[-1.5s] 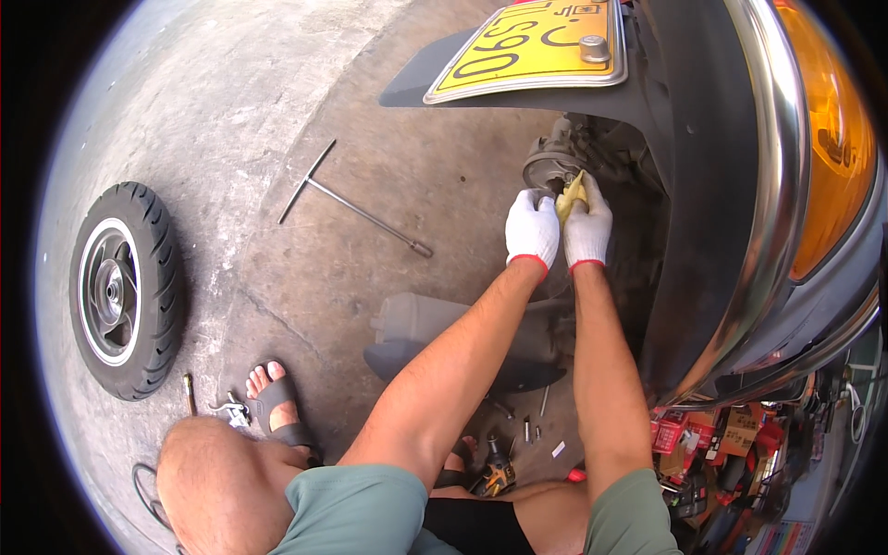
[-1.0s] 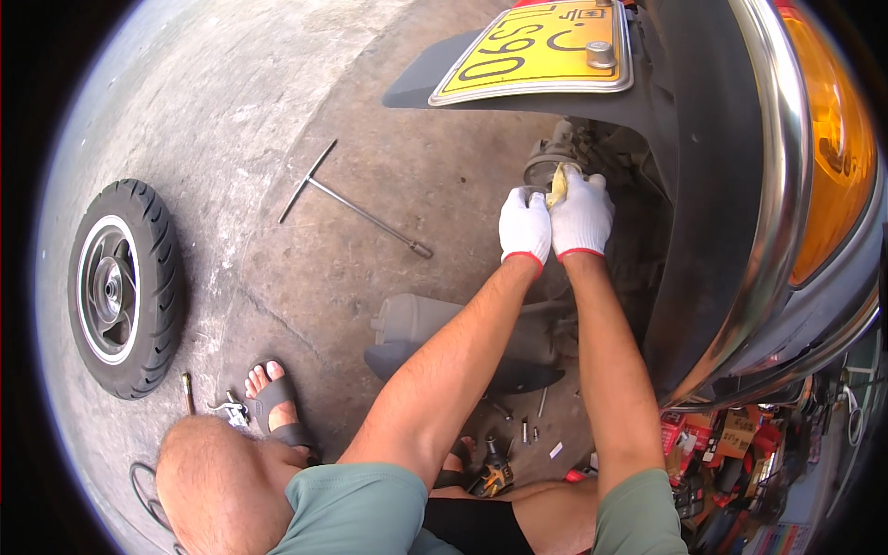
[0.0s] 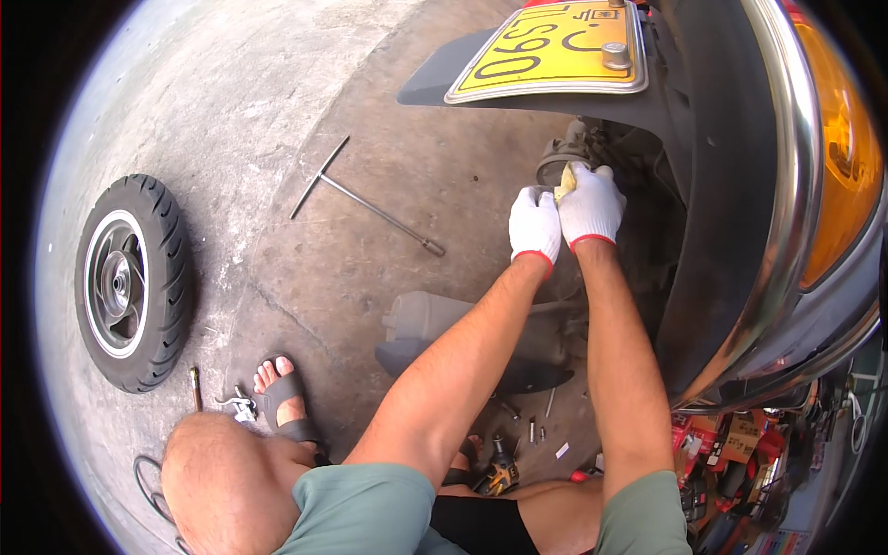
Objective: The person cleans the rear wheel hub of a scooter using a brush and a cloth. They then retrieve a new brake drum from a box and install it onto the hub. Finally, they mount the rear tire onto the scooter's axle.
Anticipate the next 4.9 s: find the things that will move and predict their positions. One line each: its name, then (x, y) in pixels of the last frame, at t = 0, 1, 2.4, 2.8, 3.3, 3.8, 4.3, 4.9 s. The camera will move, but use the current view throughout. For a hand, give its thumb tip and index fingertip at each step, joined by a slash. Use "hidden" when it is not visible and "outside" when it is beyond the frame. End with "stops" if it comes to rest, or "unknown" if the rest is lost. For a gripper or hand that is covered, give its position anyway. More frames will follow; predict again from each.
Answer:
yellow cloth: (566, 182) (593, 204) (581, 214) (576, 194) (578, 200) (538, 186) (551, 184) (565, 177)
left hand: (546, 193)/(546, 192) (553, 196)/(553, 196) (543, 194)/(543, 193) (558, 200)/(555, 195) (555, 197)/(551, 195) (533, 189)/(525, 182) (543, 182)/(530, 173) (561, 179)/(540, 169)
right hand: (570, 181)/(575, 170) (599, 203)/(605, 180) (586, 210)/(591, 199) (578, 190)/(580, 183) (584, 197)/(592, 189) (563, 236)/(561, 222) (577, 344)/(570, 328) (567, 353)/(559, 338)

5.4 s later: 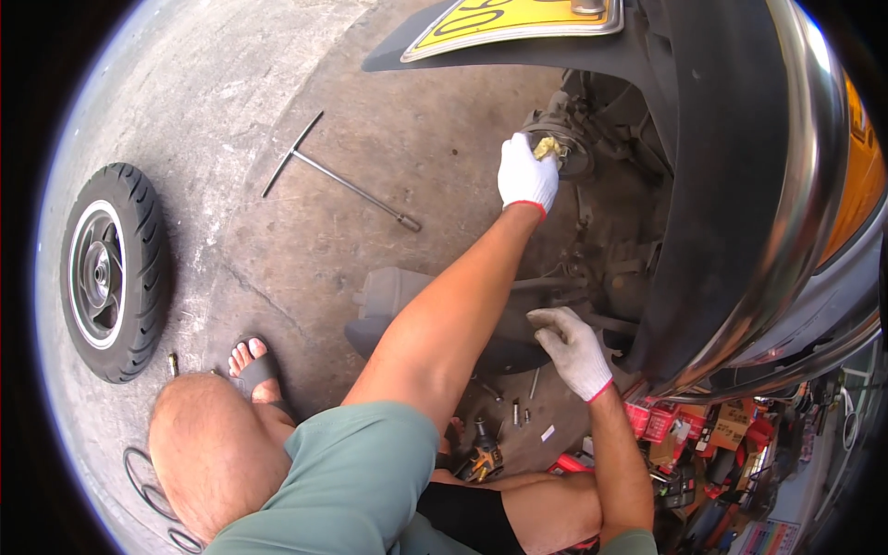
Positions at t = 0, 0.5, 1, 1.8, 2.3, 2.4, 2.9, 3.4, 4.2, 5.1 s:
yellow cloth: (548, 148) (514, 163) (527, 173) (538, 161) (546, 152) (550, 155) (529, 156) (522, 151) (526, 142) (504, 151)
left hand: (549, 149)/(528, 141) (510, 164)/(498, 159) (513, 163)/(509, 169) (530, 139)/(524, 137) (543, 159)/(546, 146) (537, 157)/(545, 146) (520, 148)/(517, 140) (521, 148)/(508, 141) (529, 139)/(510, 140) (496, 148)/(480, 149)
right hand: (543, 334)/(533, 319) (544, 335)/(534, 320) (541, 335)/(531, 322) (552, 439)/(550, 420) (548, 430)/(545, 410) (546, 428)/(542, 408) (550, 417)/(547, 397) stops

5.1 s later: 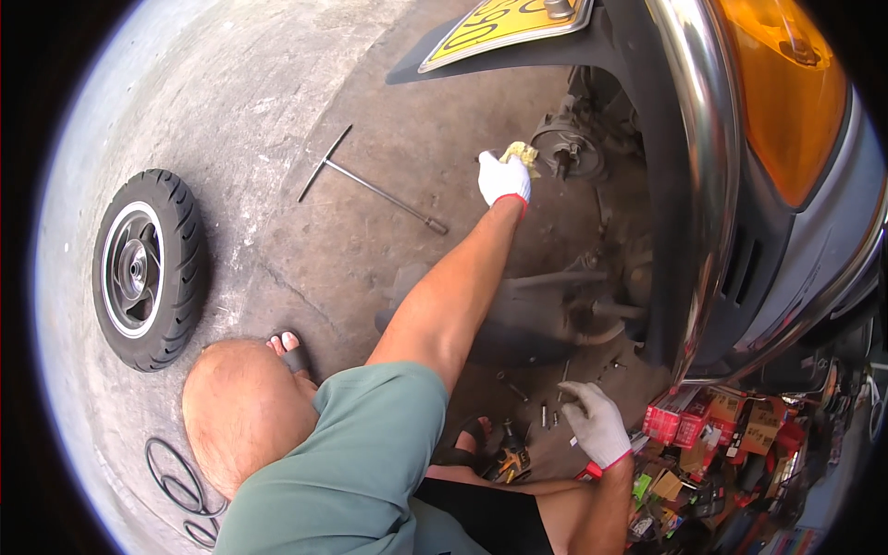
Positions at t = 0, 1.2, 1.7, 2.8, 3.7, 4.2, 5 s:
yellow cloth: (520, 155) (593, 165) (539, 166) hidden hidden (597, 382) hidden
left hand: (513, 153)/(498, 154) (581, 157)/(580, 160) (537, 170)/(522, 168) (470, 85)/(466, 78) (89, 333)/(136, 341) (623, 368)/(602, 375) (620, 551)/(612, 549)
right hand: (570, 406)/(566, 386) (569, 405)/(566, 386) (574, 405)/(570, 385) (507, 441)/(508, 431) (597, 518)/(583, 509) outside outside

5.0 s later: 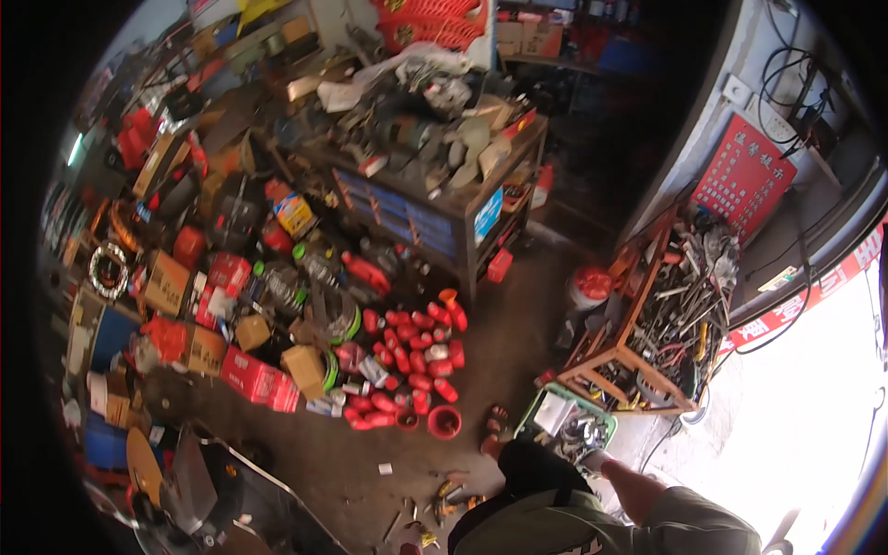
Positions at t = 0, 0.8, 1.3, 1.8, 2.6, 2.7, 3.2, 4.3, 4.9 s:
left hand: (424, 512)/(427, 510) (501, 264)/(501, 268) (583, 195)/(581, 200) (571, 165)/(570, 168) (554, 129)/(555, 131) (554, 127)/(554, 129) (549, 127)/(548, 130) (563, 136)/(562, 138) (567, 150)/(566, 151)
right hand: (585, 460)/(584, 459) (557, 309)/(552, 308) (610, 208)/(606, 206) (608, 179)/(606, 179) (595, 76)/(592, 79) (599, 51)/(596, 52) (586, 58)/(588, 59) (593, 55)/(595, 56) (605, 39)/(603, 38)

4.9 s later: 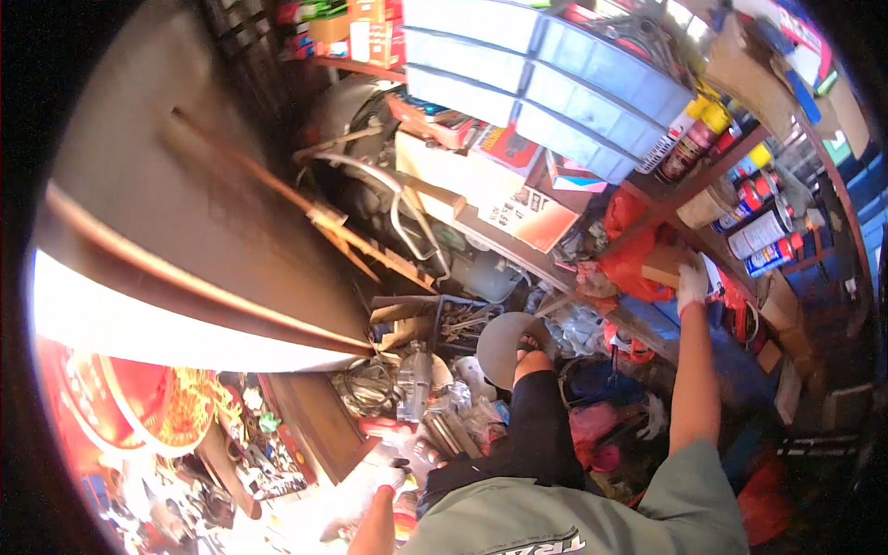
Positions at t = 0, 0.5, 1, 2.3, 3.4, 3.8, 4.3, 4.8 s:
yellow cloth: hidden (408, 511) (387, 541) hidden hidden hidden hidden outside
small brown cardboard box with label: (669, 266) (481, 374) (375, 522) outside outside outside outside outside
left hand: (398, 471)/(404, 464) (394, 490)/(398, 489) (355, 530)/(362, 521) outside outside unknown
right hand: (673, 265)/(677, 252) (497, 357)/(474, 352) (360, 506)/(358, 509) outside outside outside outside outside

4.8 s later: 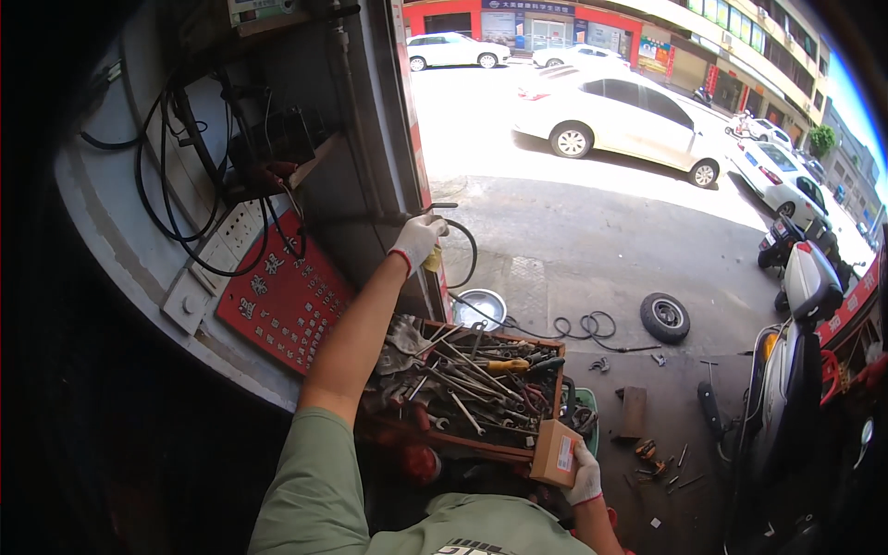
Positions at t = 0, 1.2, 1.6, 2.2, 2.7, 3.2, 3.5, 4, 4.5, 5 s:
yellow cloth: (433, 258) (363, 233) hidden hidden hidden (734, 338) (749, 327) (737, 332) (727, 336) hidden
small brown cardboard box with label: (556, 454) (631, 515) (667, 481) (709, 424) (742, 408) (743, 357) (761, 338) (751, 342) (726, 351) (714, 339)
left hand: (437, 221)/(440, 228) (401, 206)/(388, 217) (459, 262)/(448, 277) (709, 407)/(698, 414) (748, 398)/(742, 395) (750, 347)/(742, 351) (760, 327)/(756, 338) (759, 333)/(755, 333) (732, 347)/(732, 345) (720, 331)/(717, 333)
right hand: (579, 440)/(562, 435) (655, 526)/(648, 517) (684, 484)/(680, 480) (729, 426)/(727, 416) (751, 422)/(751, 412) (750, 376)/(751, 371) (768, 350)/(772, 345) (751, 358)/(749, 357) (725, 364)/(723, 362) (725, 363)/(719, 364)

